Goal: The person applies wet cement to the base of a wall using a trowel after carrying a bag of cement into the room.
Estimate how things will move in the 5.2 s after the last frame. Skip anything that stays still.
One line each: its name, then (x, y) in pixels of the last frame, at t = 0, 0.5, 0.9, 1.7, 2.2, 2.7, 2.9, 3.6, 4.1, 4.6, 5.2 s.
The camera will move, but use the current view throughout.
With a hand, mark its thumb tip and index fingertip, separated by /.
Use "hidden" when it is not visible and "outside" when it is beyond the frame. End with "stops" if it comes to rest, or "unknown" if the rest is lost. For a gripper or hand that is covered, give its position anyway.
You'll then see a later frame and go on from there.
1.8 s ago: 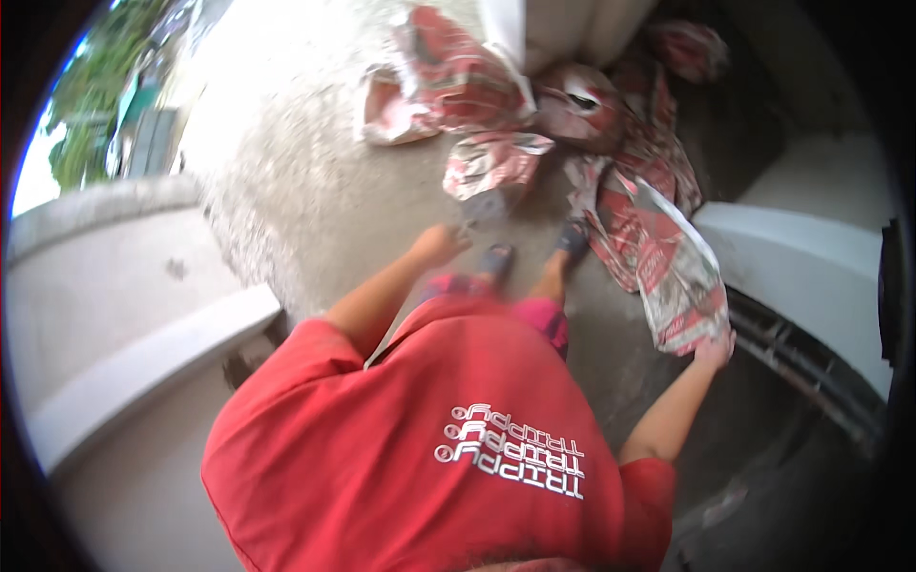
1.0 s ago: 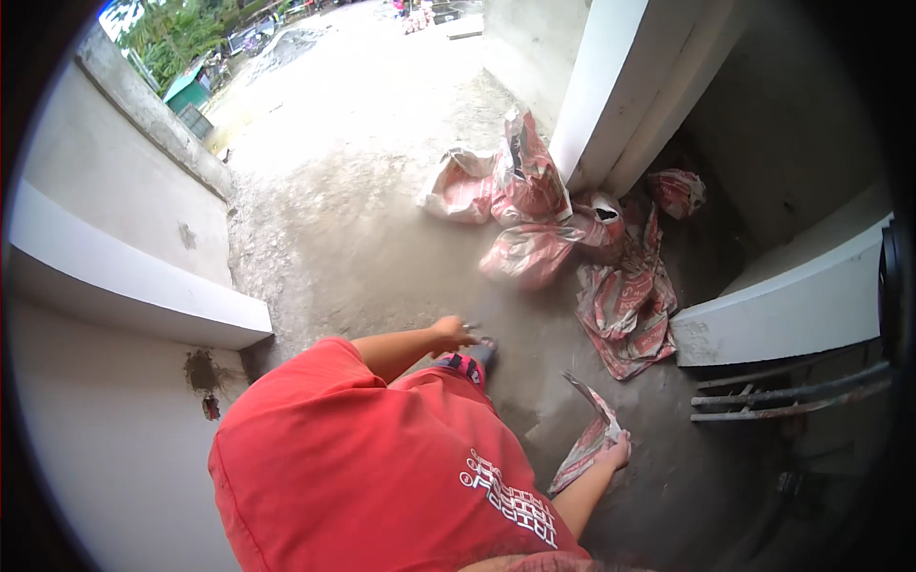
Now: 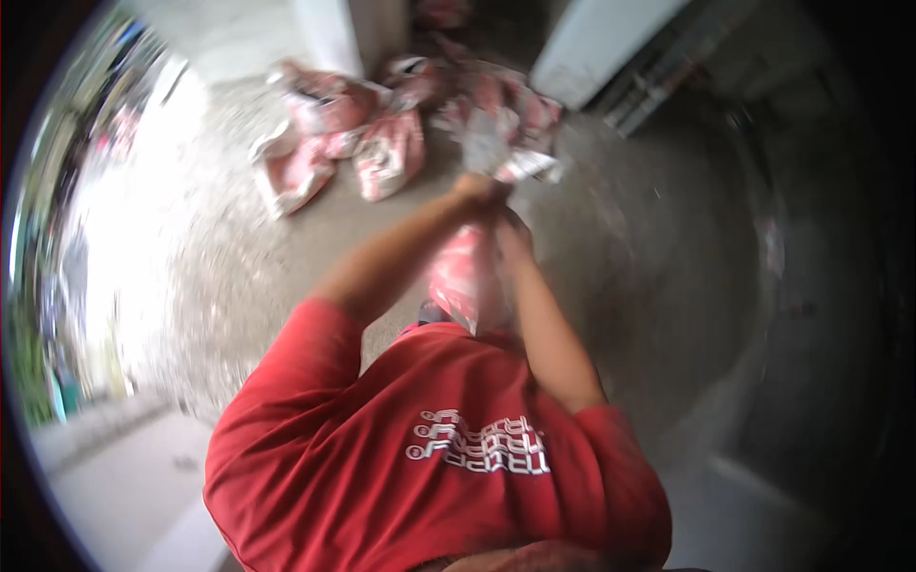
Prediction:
red and white woven cement sack: (472, 257) (515, 203) (570, 225) (693, 355) (724, 357) (699, 409) (696, 425) (662, 461) (679, 449) (688, 444) (692, 447)
pointed steel trowel with wooden handle: (484, 149) (456, 103) (500, 112) (736, 303) (766, 349) (745, 371) (740, 385) (675, 484) (706, 479) (726, 444) (688, 489)
left hand: (497, 218)/(488, 209) (491, 142)/(486, 146) (518, 143)/(503, 139) (730, 311)/(729, 317) (762, 343)/(753, 344) (739, 372)/(734, 365) (719, 396)/(719, 385) (670, 471)/(669, 468) (701, 470)/(704, 465) (715, 439)/(714, 434) (693, 463)/(692, 466)
right hand: (489, 212)/(484, 211) (587, 237)/(572, 240) (648, 229)/(637, 224) (681, 362)/(675, 378) (690, 398)/(687, 402) (685, 440)/(689, 437) (680, 464)/(684, 461) (653, 481)/(633, 479) (650, 451)/(639, 454) (679, 486)/(678, 480) (697, 481)/(695, 470)

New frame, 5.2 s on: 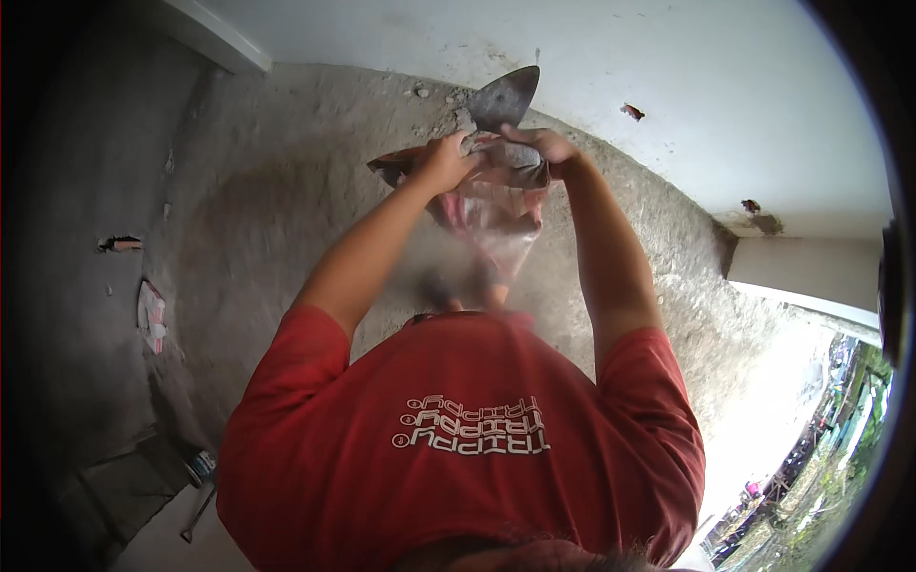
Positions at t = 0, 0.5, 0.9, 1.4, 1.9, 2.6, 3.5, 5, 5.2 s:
red and white woven cement sack: (490, 200) (488, 203) (473, 227) (505, 252) (427, 218) (482, 218) (485, 224) (611, 226) (589, 214)
pointed steel trowel with wooden handle: (501, 103) (463, 93) (372, 137) (485, 137) (358, 91) (462, 106) (486, 109) (427, 146) (501, 154)
left hand: (483, 156)/(466, 136) (478, 131)/(474, 143) (392, 163)/(378, 171) (487, 175)/(477, 181) (389, 140)/(379, 142) (482, 156)/(469, 157) (479, 154)/(469, 145) (427, 158)/(414, 160) (492, 159)/(487, 161)
right hand: (505, 127)/(488, 142) (502, 190)/(518, 174) (497, 166)/(486, 172) (530, 179)/(546, 167) (495, 179)/(482, 180) (513, 216)/(554, 199) (529, 175)/(549, 167) (610, 232)/(615, 241) (608, 218)/(614, 227)

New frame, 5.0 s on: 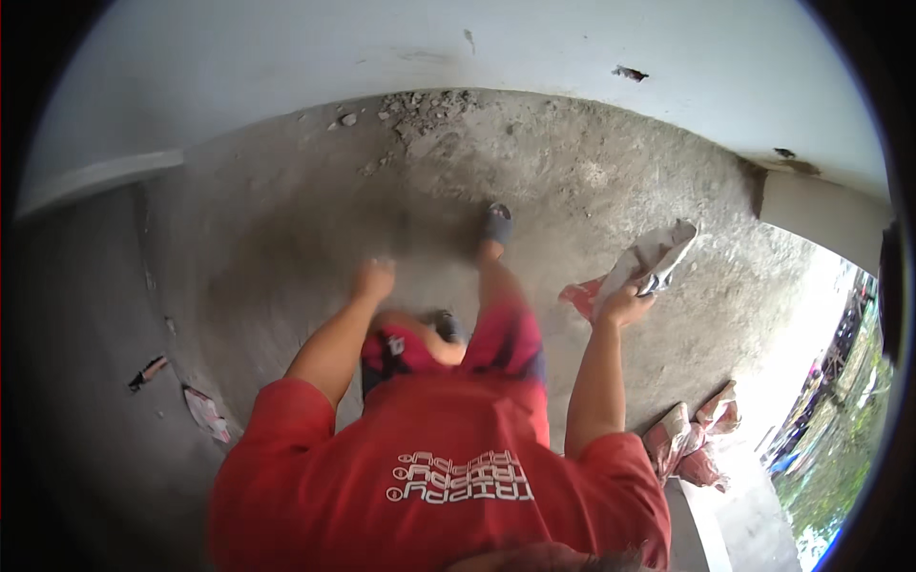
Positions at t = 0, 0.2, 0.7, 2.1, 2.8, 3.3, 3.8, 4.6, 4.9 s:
red and white woven cement sack: (637, 272) (606, 243) (585, 182) (550, 152) (555, 178) (550, 173) (548, 172) (552, 175) (563, 175)
pointed steel trowel with wooden handle: (384, 240) (479, 184) (461, 140) (411, 127) (394, 183) (411, 185) (405, 177) (363, 179) (359, 169)
left hand: (390, 262)/(377, 263) (470, 199)/(465, 198) (460, 153)/(459, 154) (401, 133)/(393, 134) (381, 178)/(371, 176) (388, 185)/(386, 180) (388, 173)/(385, 169) (351, 177)/(348, 172) (343, 150)/(338, 144)
right hand: (637, 284)/(644, 287) (631, 251)/(639, 255) (629, 202)/(638, 204) (590, 162)/(602, 162) (593, 166)/(604, 165) (591, 167)/(600, 166) (588, 165)/(597, 163) (592, 169)/(601, 167) (599, 171)/(607, 170)

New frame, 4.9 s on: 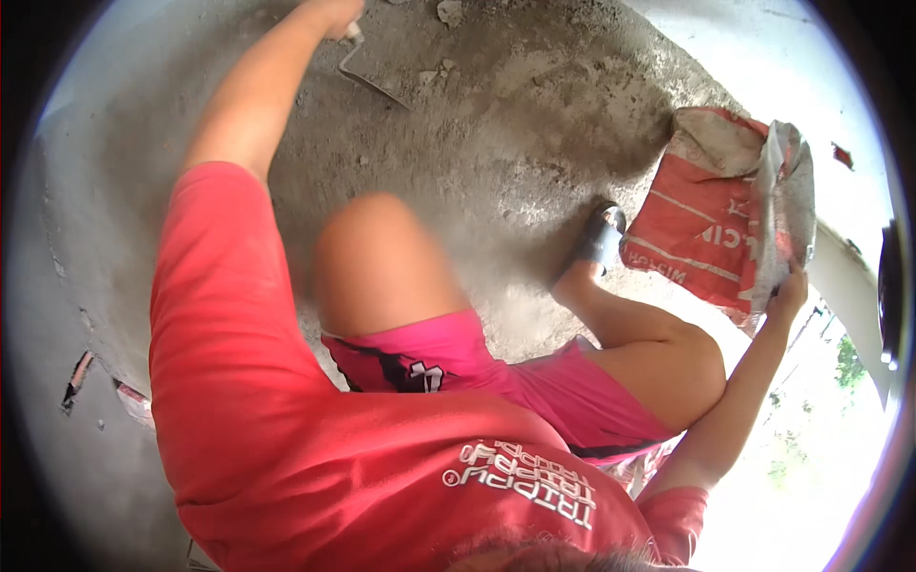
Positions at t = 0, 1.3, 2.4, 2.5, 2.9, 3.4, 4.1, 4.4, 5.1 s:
red and white woven cement sack: (727, 212) (679, 102) (685, 105) (684, 104) (682, 94) (676, 86) (681, 102) (686, 89) (737, 159)
pointed steel trowel with wooden handle: (366, 79) (348, 109) (385, 40) (354, 39) (458, 53) outside (227, 7) (411, 5) (494, 12)
left hand: (339, 36)/(330, 24) (408, 114)/(410, 121) (423, 92)/(416, 104) (407, 89)/(400, 101) (516, 107)/(496, 98) (348, 26)/(341, 33) (286, 40)/(274, 43) (407, 60)/(386, 49) (483, 85)/(465, 70)
right hand: (790, 255)/(788, 250) (720, 112)/(721, 105) (719, 114)/(723, 106) (719, 113)/(723, 106) (715, 105)/(717, 95) (718, 115)/(718, 106) (716, 133)/(716, 125) (723, 108)/(723, 100) (783, 196)/(785, 192)

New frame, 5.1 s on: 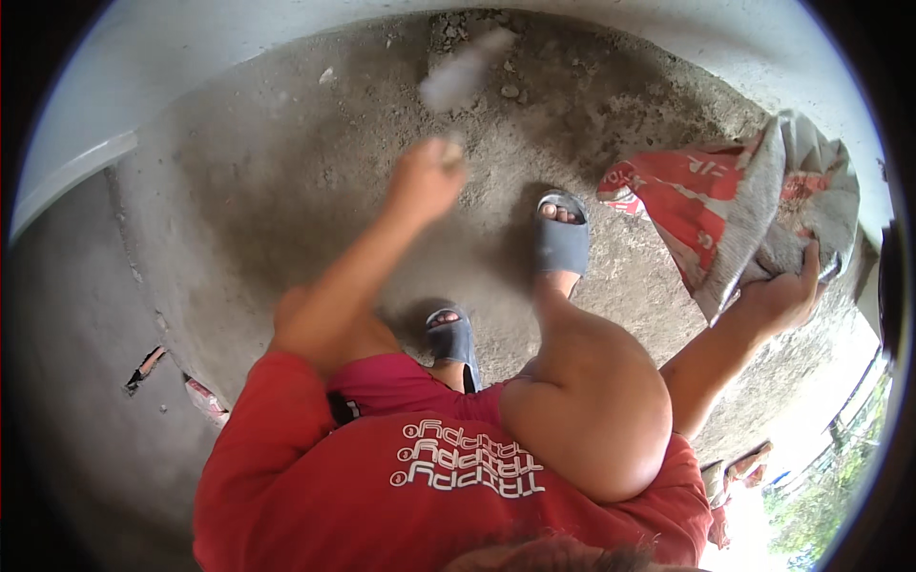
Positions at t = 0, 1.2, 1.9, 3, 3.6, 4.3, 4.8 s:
red and white woven cement sack: (751, 207) (679, 148) (696, 141) (685, 135) (678, 143) (664, 115) (657, 109)
pointed steel trowel with wooden handle: (461, 80) (557, 117) (494, 165) (490, 58) (501, 32) (426, 79) (388, 108)
pile of grey cement rubble: (484, 71) (484, 71) (484, 71) (482, 43) (489, 24) (426, 56) (426, 56)
left hand: (461, 162)/(446, 147) (523, 102)/(511, 112) (452, 160)/(431, 157) (459, 53)/(445, 55) (461, 53)/(448, 42) (573, 96)/(573, 74) (406, 137)/(406, 145)
right hand: (807, 254)/(814, 245) (741, 179)/(750, 164) (741, 163)/(745, 153) (736, 173)/(733, 157) (742, 185)/(723, 165) (730, 145)/(715, 126) (720, 135)/(702, 121)

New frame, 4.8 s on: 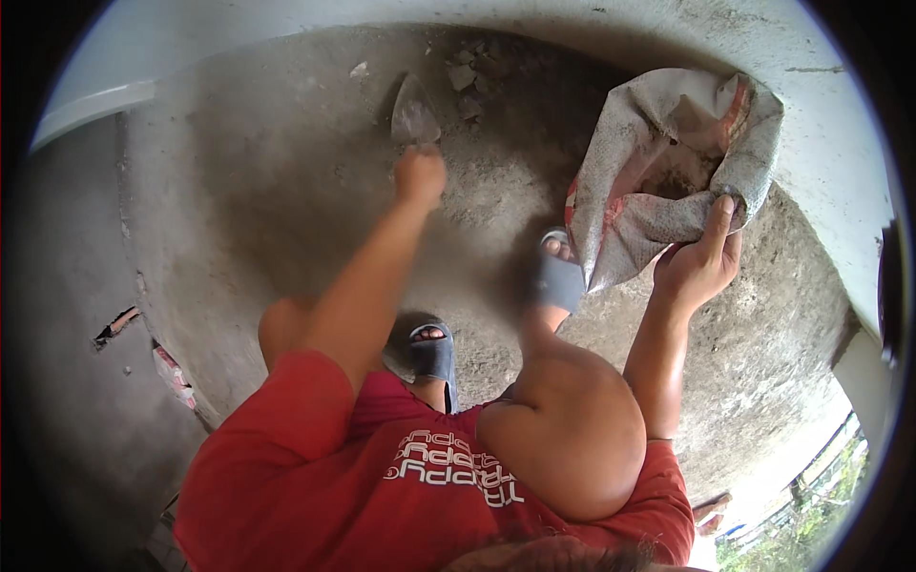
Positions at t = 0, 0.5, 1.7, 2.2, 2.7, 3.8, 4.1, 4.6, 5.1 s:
red and white woven cement sack: (676, 169) (664, 158) (658, 162) (691, 182) (688, 180) (706, 200) (696, 199) (697, 202) (690, 194)
pointed steel trowel with wooden handle: (414, 117) (465, 63) (431, 73) (470, 101) (499, 129) (577, 204) (533, 123) (524, 116) (487, 155)
pile of grey cement rubble: (469, 74) (461, 57) (472, 89) (494, 96) (484, 104) (524, 90) (512, 92) (515, 96) (503, 95)
left hand: (426, 149)/(423, 157) (502, 89)/(509, 97) (436, 134)/(419, 127) (464, 141)/(450, 134) (531, 150)/(525, 155) (530, 177)/(510, 168) (516, 129)/(503, 138) (518, 128)/(508, 146) (464, 158)/(444, 154)
right hand: (728, 201)/(713, 186) (726, 202)/(711, 187) (712, 194)/(700, 176) (773, 244)/(758, 223) (770, 246)/(759, 221) (771, 255)/(765, 231) (772, 266)/(766, 244) (769, 268)/(763, 248) (768, 259)/(758, 240)

